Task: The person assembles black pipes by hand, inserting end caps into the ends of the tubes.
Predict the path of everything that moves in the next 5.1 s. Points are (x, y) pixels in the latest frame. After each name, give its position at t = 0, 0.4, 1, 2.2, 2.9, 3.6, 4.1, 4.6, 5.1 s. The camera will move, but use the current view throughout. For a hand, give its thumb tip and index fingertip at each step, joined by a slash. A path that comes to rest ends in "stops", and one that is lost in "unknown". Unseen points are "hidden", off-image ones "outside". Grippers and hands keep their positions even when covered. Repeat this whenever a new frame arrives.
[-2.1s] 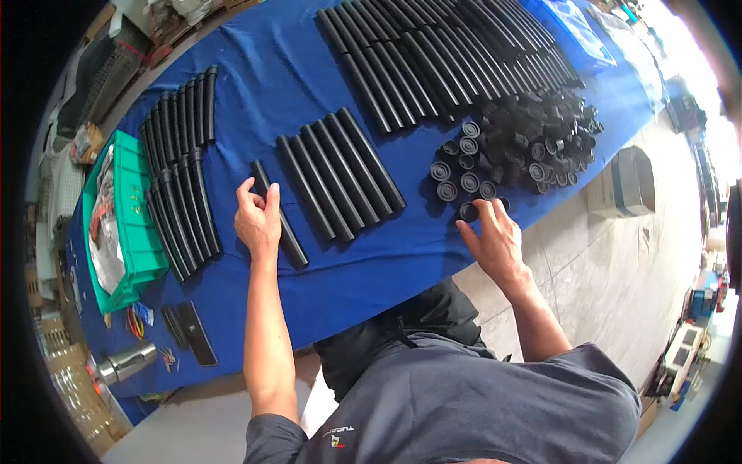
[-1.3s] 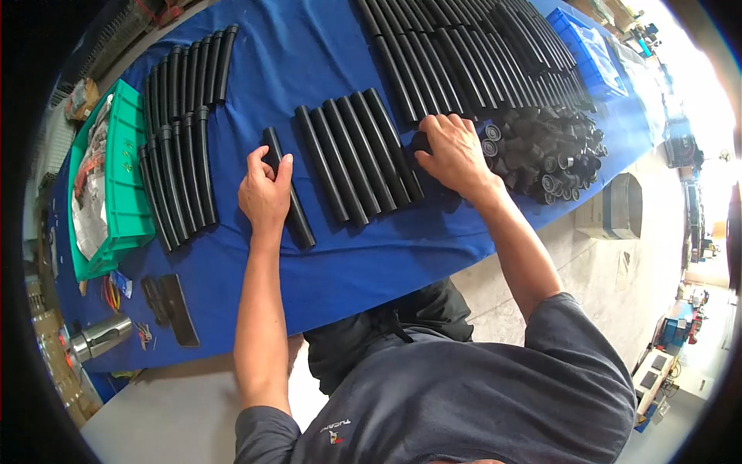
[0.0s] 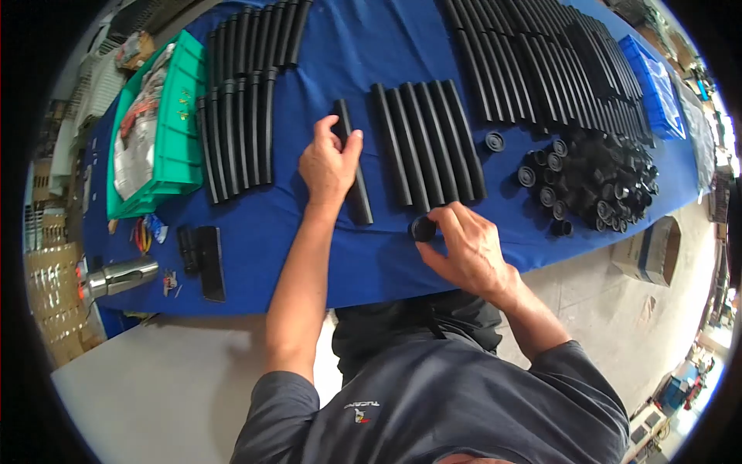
black plastic tube: (355, 164) (354, 163) (354, 161) (357, 231) (339, 236) (366, 220) (330, 199) (320, 159) (336, 149)
black round end cap: (423, 229) (448, 139) (428, 132) (428, 132) (428, 132) (428, 132) (428, 132) (435, 126) (418, 140)
left hand: (358, 134)/(336, 120) (358, 133)/(334, 119) (361, 136)/(332, 102) (354, 250)/(340, 237) (311, 239)/(323, 247) (371, 277)/(352, 248) (320, 210)/(333, 183) (318, 154)/(338, 141) (361, 142)/(368, 134)
right hand: (428, 245)/(439, 221) (452, 153)/(460, 132) (383, 237)/(381, 229) (374, 252)/(357, 229) (374, 256)/(354, 225) (381, 235)/(359, 209) (406, 194)/(410, 158) (431, 137)/(436, 113) (414, 155)/(406, 123)

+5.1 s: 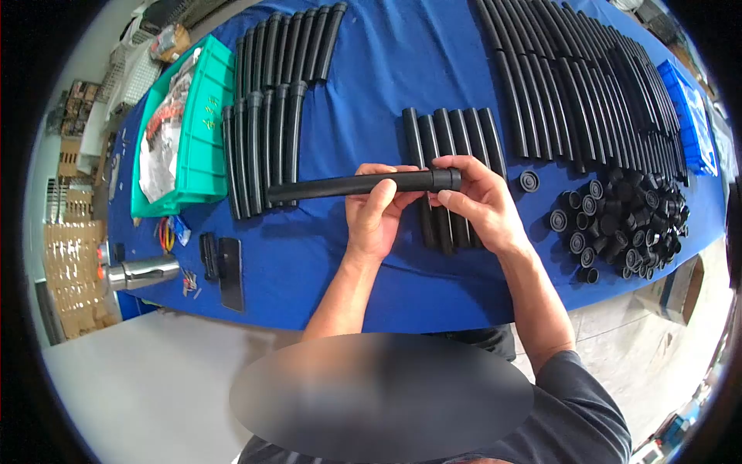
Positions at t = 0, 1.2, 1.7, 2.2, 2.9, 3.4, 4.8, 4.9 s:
black plastic tube: (359, 184) (352, 184) (379, 177) (374, 177) (375, 180) (379, 175) (377, 183) (380, 183)
black round end cap: (448, 180) (451, 182) (466, 187) (464, 187) (464, 189) (464, 189) (456, 195) (458, 196)
left hand: (386, 179)/(394, 170) (394, 183)/(399, 165) (356, 175)/(366, 163) (357, 175)/(368, 163) (360, 176)/(364, 163) (363, 175)/(365, 160) (371, 184)/(367, 164) (372, 184)/(368, 164)
right hand: (441, 196)/(436, 159) (435, 201)/(437, 168) (439, 199)/(444, 173) (440, 198)/(444, 172) (436, 201)/(443, 176) (436, 201)/(445, 176) (435, 205)/(440, 183) (437, 204)/(442, 183)

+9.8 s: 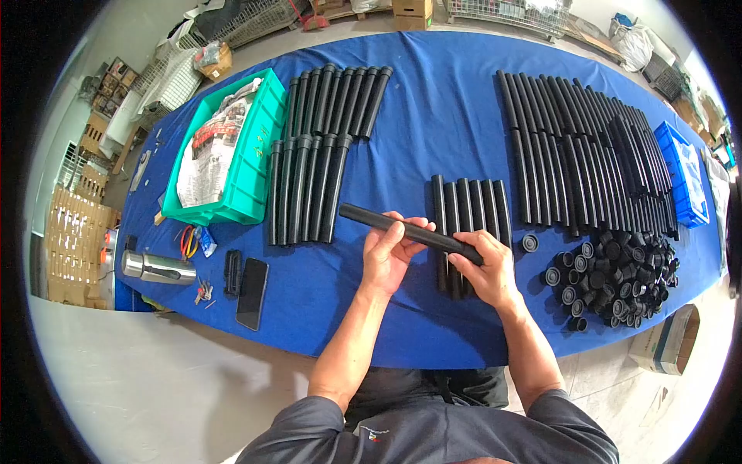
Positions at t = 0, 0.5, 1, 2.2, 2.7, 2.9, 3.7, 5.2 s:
black plastic tube: (408, 232) (408, 231) (408, 231) (410, 235) (411, 232) (409, 235) (425, 261) (350, 192)
black round end cap: (473, 254) (465, 258) (468, 257) (473, 256) (472, 255) (476, 252) (486, 251) (363, 143)
left hand: (396, 223)/(402, 215) (398, 223)/(403, 213) (394, 222)/(401, 215) (398, 225)/(403, 215) (404, 228)/(408, 215) (404, 235)/(406, 217) (418, 279)/(417, 250) (364, 192)/(358, 163)
right hand: (453, 258)/(458, 237) (449, 259)/(457, 236) (449, 262)/(456, 240) (454, 262)/(460, 241) (454, 257)/(462, 233) (456, 254)/(455, 237) (473, 259)/(470, 248) (475, 255)/(476, 209)

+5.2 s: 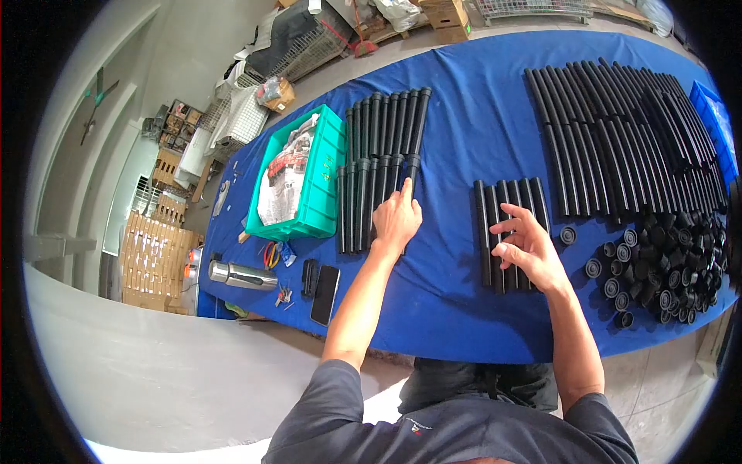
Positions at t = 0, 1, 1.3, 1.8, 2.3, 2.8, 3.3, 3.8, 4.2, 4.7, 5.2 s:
black plastic tube: (482, 232) (482, 232) (482, 232) (482, 230) (466, 237) (469, 290) (456, 296) (452, 288) (419, 287) (450, 292) (455, 284)
left hand: (415, 203)/(407, 178) (419, 194)/(398, 183) (457, 182)/(445, 163) (486, 233)/(480, 221) (474, 232)/(453, 198) (444, 268)/(443, 262) (445, 297)/(435, 293) (447, 303)/(444, 278) (433, 288)/(433, 277) (421, 285)/(444, 293) (429, 288)/(445, 288)
right hand: (498, 247)/(503, 206) (493, 259)/(487, 251) (494, 300)/(494, 300) (496, 304)/(494, 304) (515, 280)/(514, 278) (475, 304)/(449, 273) (471, 311)/(454, 287) (470, 301)/(461, 279) (466, 319)/(453, 272) (470, 303)/(452, 279) (471, 297)/(460, 272)

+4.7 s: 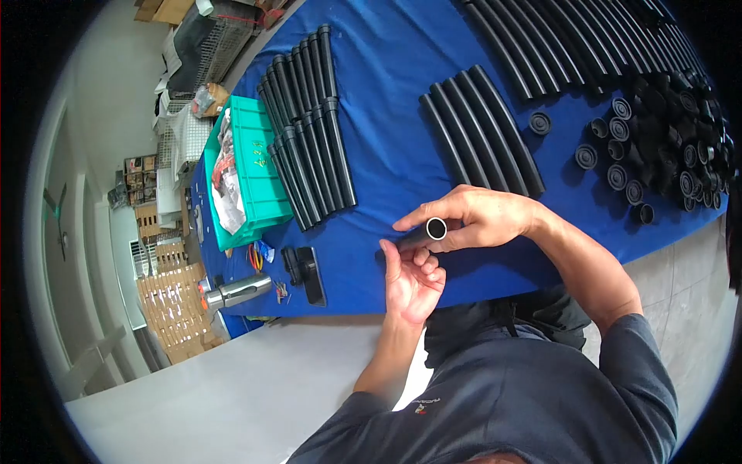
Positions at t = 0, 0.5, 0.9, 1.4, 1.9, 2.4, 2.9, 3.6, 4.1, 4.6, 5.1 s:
black plastic tube: (415, 238) (418, 228) (414, 220) (360, 170) (353, 172) (357, 181) (356, 188) (355, 186) (367, 174) (367, 175) (378, 170)
black round end cap: (539, 123) (539, 123) (539, 123) (531, 111) (495, 110) (456, 150) (461, 156) (462, 155) (481, 149) (474, 150) (476, 156)
left hand: (380, 242)/(408, 242) (387, 244)/(405, 238) (397, 226)/(413, 199) (375, 168)/(379, 152) (384, 170)/(389, 150) (397, 171)/(399, 153) (400, 173)/(398, 156) (399, 177)/(403, 158) (368, 173)/(372, 155) (378, 169)/(380, 158) (384, 172)/(381, 156)
right hand: (435, 251)/(403, 229) (430, 246)/(408, 219) (433, 241)/(423, 207) (536, 128)/(530, 118) (490, 116)/(484, 89) (448, 164)/(438, 139) (447, 172)/(442, 146) (442, 177)/(440, 151) (450, 166)/(453, 144) (446, 166)/(449, 146) (454, 168)/(453, 146)

